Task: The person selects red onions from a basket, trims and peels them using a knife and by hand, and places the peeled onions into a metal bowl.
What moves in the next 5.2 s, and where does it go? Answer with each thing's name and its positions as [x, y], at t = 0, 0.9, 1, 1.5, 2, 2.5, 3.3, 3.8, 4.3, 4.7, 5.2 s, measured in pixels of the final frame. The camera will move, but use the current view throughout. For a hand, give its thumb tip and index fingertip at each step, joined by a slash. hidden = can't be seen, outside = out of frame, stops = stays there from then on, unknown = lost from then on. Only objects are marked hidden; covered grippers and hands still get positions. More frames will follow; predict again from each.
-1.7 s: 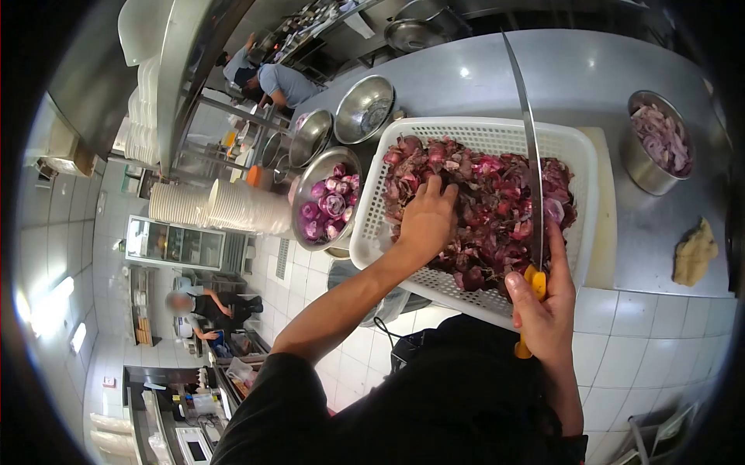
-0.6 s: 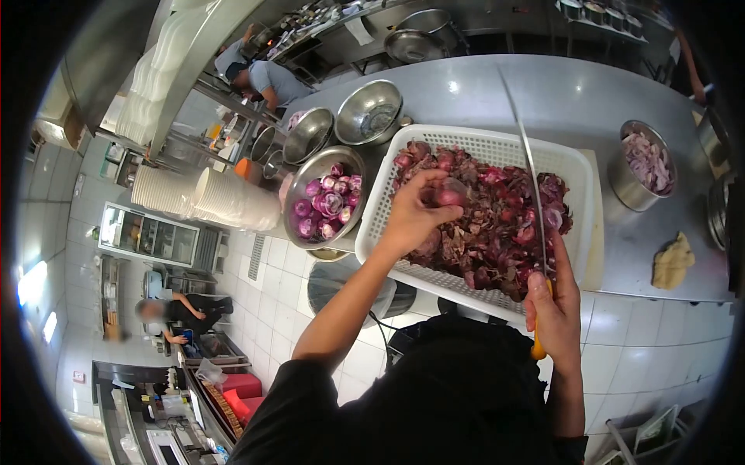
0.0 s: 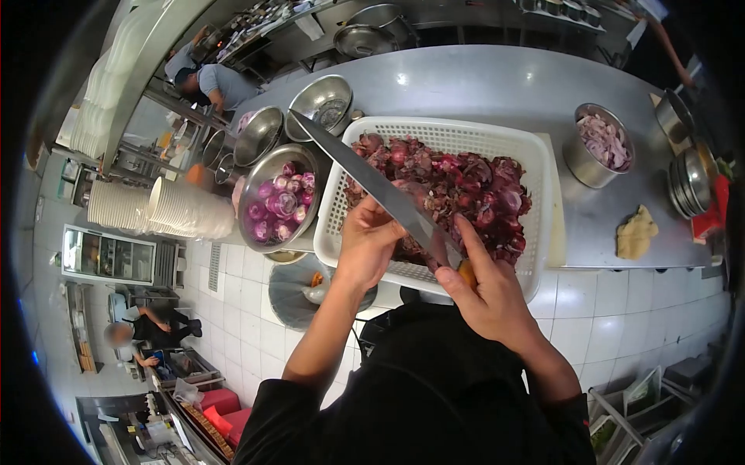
long knife with yellow handle: [402, 209] [402, 210] [399, 207] [382, 205] [379, 204] [420, 189] [436, 199] [394, 207] [387, 212] [385, 209] [387, 198]
red onion: [402, 200] [408, 228] [409, 227] [403, 227] [403, 227] [414, 227] [406, 223] [409, 231] stops
left hand: [409, 221]/[402, 185] [431, 241]/[424, 211] [430, 243]/[423, 212] [419, 244]/[410, 216] [415, 245]/[410, 212] [406, 248]/[408, 200] [384, 226]/[399, 196] [404, 231]/[410, 202] [406, 231]/[408, 207] [420, 242]/[416, 213] [418, 250]/[403, 207]
right hand: [442, 275]/[463, 220] [434, 270]/[459, 220] [429, 268]/[453, 220] [415, 262]/[439, 216] [420, 268]/[439, 217] [449, 236]/[446, 215] [455, 234]/[462, 210] [427, 262]/[439, 224] [424, 269]/[447, 223] [418, 268]/[445, 221] [416, 255]/[438, 215]

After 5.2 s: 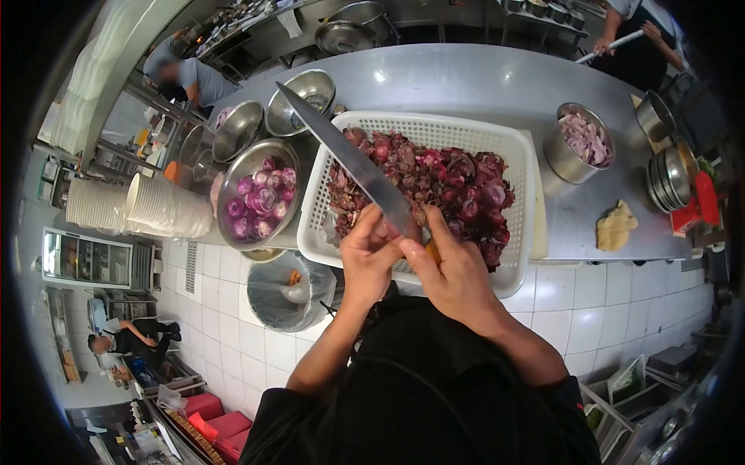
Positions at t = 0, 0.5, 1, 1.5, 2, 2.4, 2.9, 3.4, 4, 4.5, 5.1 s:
long knife with yellow handle: [378, 189] [401, 199] [423, 180] [436, 176] [365, 193] [361, 199] [389, 196] [433, 181] [370, 216] [372, 204] [434, 184]
red onion: [395, 223] [400, 223] [396, 230] [372, 215] [389, 210] [389, 212] [385, 216] [385, 220] [395, 219] [393, 233] [382, 217]
left hand: [407, 242]/[391, 199] [413, 228]/[409, 205] [395, 252]/[391, 206] [372, 233]/[366, 191] [397, 227]/[386, 201] [402, 224]/[389, 202] [391, 235]/[381, 197] [388, 241]/[379, 198] [398, 244]/[391, 205] [400, 253]/[397, 210] [374, 236]/[372, 197]
right hand: [410, 246]/[428, 206] [430, 237]/[418, 219] [443, 204]/[429, 209] [445, 199]/[440, 183] [404, 259]/[423, 203] [404, 260]/[421, 202] [423, 228]/[415, 217] [448, 207]/[442, 186] [417, 270]/[428, 215] [418, 263]/[425, 223] [452, 212]/[438, 210]

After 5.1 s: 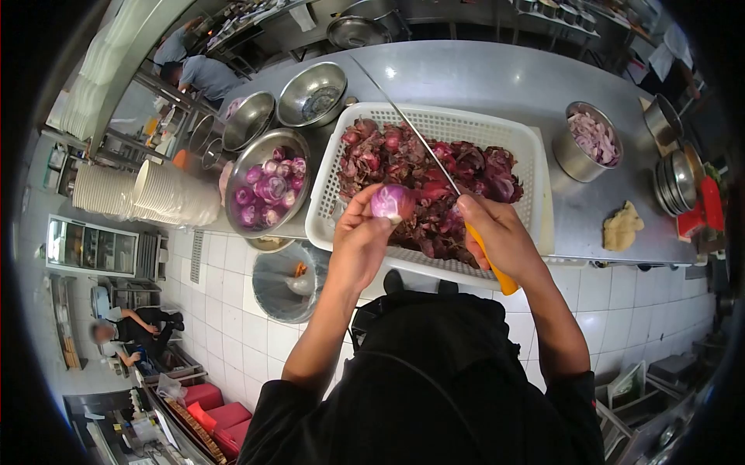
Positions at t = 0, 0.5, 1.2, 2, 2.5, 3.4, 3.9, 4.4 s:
long knife with yellow handle: [445, 172] [460, 167] [377, 194] [433, 172] [433, 178] [399, 171] [455, 174] [441, 167]
red onion: [392, 203] [373, 196] [403, 204] [405, 214] [398, 206] [410, 203] [395, 200] [401, 201]
left hand: [383, 222]/[382, 183] [368, 211]/[360, 180] [413, 216]/[411, 192] [405, 234]/[400, 190] [400, 224]/[394, 186] [417, 221]/[403, 184] [391, 217]/[385, 178] [408, 215]/[394, 182]
right hand: [462, 200]/[447, 199] [475, 189]/[466, 187] [424, 250]/[437, 197] [452, 206]/[441, 227] [450, 207]/[451, 191] [434, 224]/[437, 192] [467, 185]/[464, 213] [457, 198]/[463, 170]

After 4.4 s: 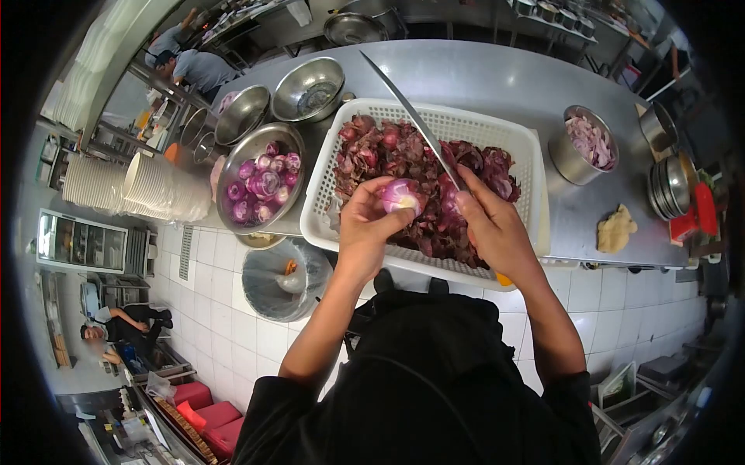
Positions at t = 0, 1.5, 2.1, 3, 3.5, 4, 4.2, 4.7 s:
long knife with yellow handle: [443, 165] [397, 167] [389, 185] [456, 168] [412, 176] [391, 172] [443, 168] [453, 178]
red onion: [402, 199] [402, 194] [415, 197] [386, 207] [399, 195] [401, 199] [402, 204] [376, 215]
left hand: [409, 213]/[395, 179] [417, 213]/[405, 172] [428, 220]/[414, 182] [383, 228]/[370, 187] [408, 208]/[393, 177] [413, 213]/[400, 177] [397, 223]/[388, 183] [364, 226]/[368, 189]
right hand: [459, 197]/[465, 169] [441, 242]/[461, 181] [437, 252]/[452, 193] [474, 178]/[468, 212] [442, 228]/[455, 185] [435, 231]/[439, 188] [461, 198]/[448, 223] [462, 194]/[467, 174]

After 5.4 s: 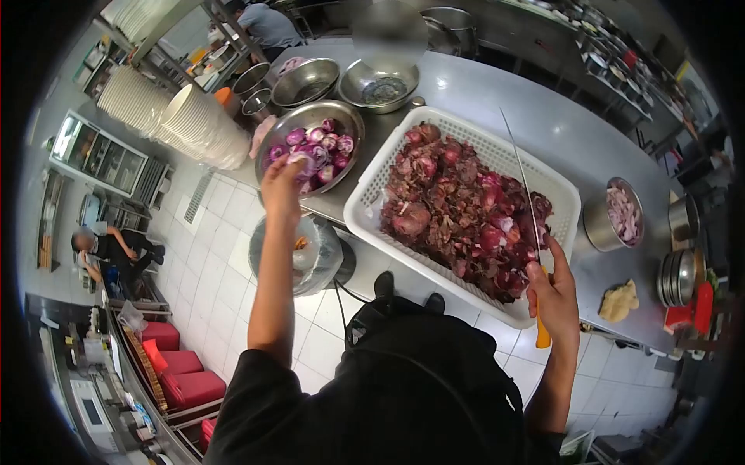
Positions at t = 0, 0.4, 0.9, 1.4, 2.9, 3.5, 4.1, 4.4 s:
long knife with yellow handle: [534, 227] [549, 233] [562, 247] [569, 252] [497, 256] [492, 267] [520, 229] [513, 226]
red onion: [410, 219] [410, 219] [419, 215] [427, 228] [440, 179] [456, 199] [468, 222] [477, 227]
left hand: [298, 161]/[290, 154] [346, 147]/[341, 128] [407, 228]/[428, 211] [421, 234]/[434, 213] [438, 172]/[436, 158] [453, 196]/[447, 182] [460, 224]/[465, 199] [469, 230]/[477, 202]
right hand: [530, 267]/[546, 239] [537, 277]/[560, 237] [551, 285]/[572, 255] [559, 289]/[581, 261] [514, 317]/[530, 281] [503, 316]/[528, 278] [531, 249]/[512, 248] [526, 255]/[504, 291]

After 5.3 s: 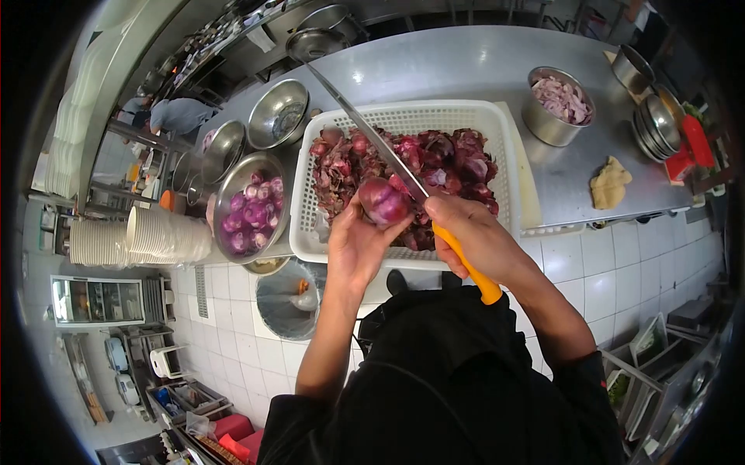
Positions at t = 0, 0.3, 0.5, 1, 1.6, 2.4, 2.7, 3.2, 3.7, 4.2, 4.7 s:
long knife with yellow handle: [410, 183] [404, 180] [428, 169] [425, 201] [447, 242] [424, 244] [399, 234] [367, 207] [373, 182] [394, 180] [412, 173]
red onion: [384, 201] [391, 200] [387, 203] [379, 208] [367, 199] [371, 215] [369, 213] [377, 214] [381, 208] [382, 207] [369, 212]
left hand: [353, 205]/[372, 181] [373, 191]/[383, 182] [371, 193]/[379, 182] [354, 196]/[374, 186] [337, 188]/[361, 183] [346, 202]/[360, 192] [348, 207]/[362, 196] [361, 212]/[371, 199] [364, 204]/[367, 179] [375, 202]/[373, 188] [346, 203]/[366, 192]
right hand: [433, 202]/[413, 213] [431, 209]/[412, 195] [442, 192]/[425, 201] [443, 217]/[442, 194] [491, 284]/[491, 246] [463, 285]/[467, 235] [439, 272]/[445, 220] [396, 249]/[406, 202] [393, 211]/[407, 187] [408, 193]/[408, 222] [423, 178]/[437, 220]

